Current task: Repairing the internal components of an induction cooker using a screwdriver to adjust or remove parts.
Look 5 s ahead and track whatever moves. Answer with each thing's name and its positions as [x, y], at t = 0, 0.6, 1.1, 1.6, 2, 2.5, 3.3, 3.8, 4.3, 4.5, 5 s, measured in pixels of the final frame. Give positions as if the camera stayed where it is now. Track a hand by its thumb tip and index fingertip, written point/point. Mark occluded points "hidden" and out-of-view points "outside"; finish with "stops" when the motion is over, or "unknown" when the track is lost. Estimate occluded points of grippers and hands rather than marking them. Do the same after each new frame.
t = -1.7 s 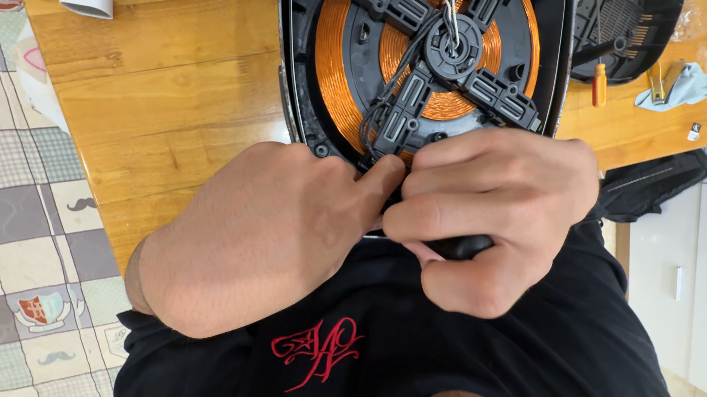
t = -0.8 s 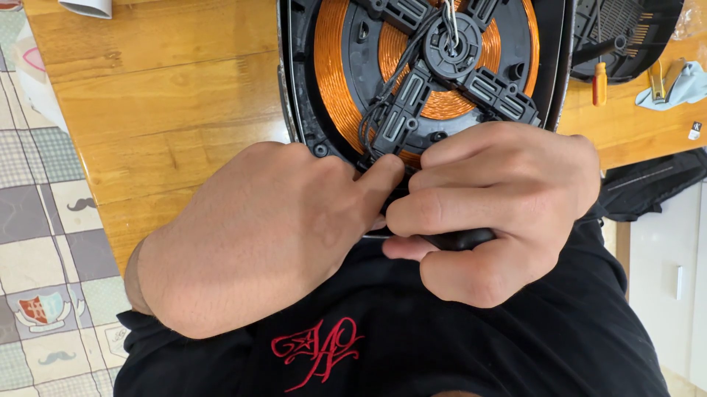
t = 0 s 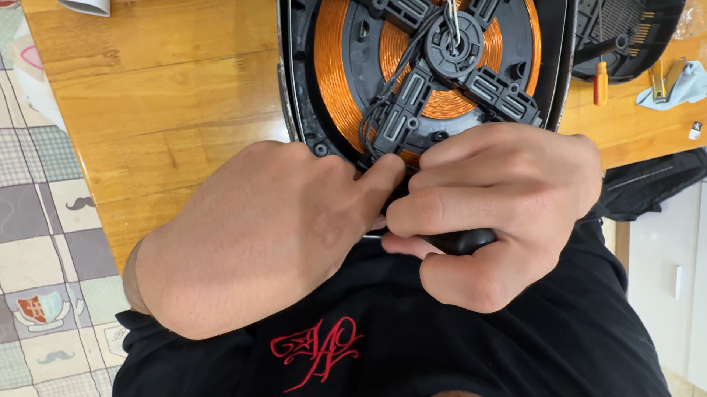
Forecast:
left hand: [355, 204]/[360, 197] [358, 203]/[363, 196] [355, 207]/[368, 186] [354, 208]/[363, 193] [351, 205]/[360, 196] [361, 206]/[365, 194] [359, 203]/[368, 191] [358, 203]/[374, 186] [355, 207]/[366, 190] [355, 201]/[371, 189] [356, 204]/[365, 192]
right hand: [410, 217]/[437, 240] [427, 226]/[455, 247] [406, 222]/[451, 247] [392, 226]/[442, 257] [399, 226]/[443, 254] [428, 223]/[449, 256] [426, 228]/[438, 265] [428, 232]/[437, 263] [397, 225]/[452, 252] [427, 220]/[456, 247] [427, 221]/[449, 258]

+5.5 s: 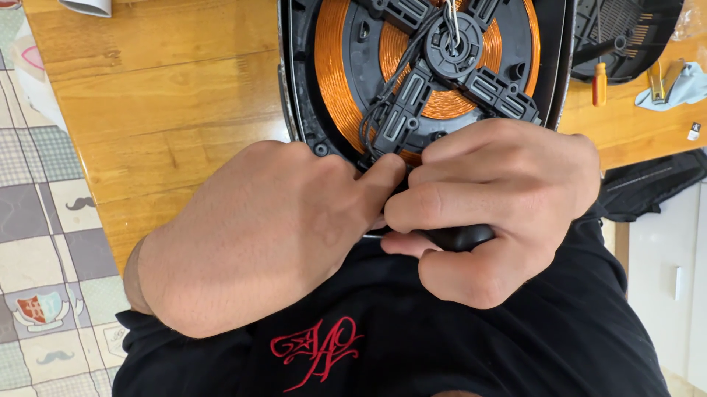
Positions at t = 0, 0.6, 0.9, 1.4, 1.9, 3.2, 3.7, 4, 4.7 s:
right hand: [407, 218]/[420, 230] [428, 233]/[417, 239] [429, 218]/[458, 248] [431, 232]/[434, 245] [428, 225]/[431, 242] [395, 228]/[454, 252] [413, 220]/[453, 247] [402, 221]/[467, 249] [434, 225]/[453, 263]

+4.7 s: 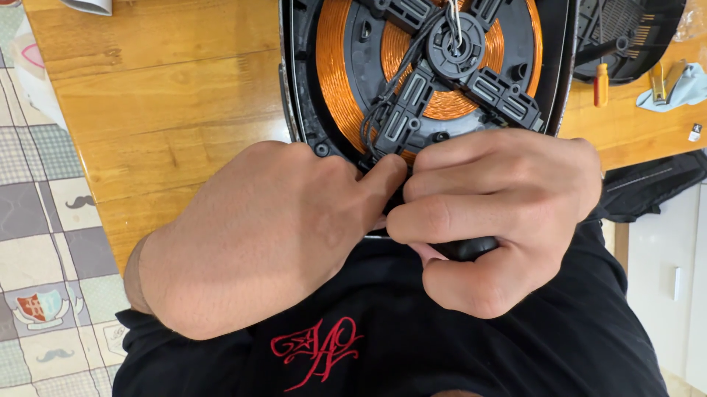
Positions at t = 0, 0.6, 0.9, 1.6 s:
right hand: [434, 227]/[452, 264] [425, 226]/[425, 238] [406, 225]/[460, 260] [425, 228]/[433, 244]

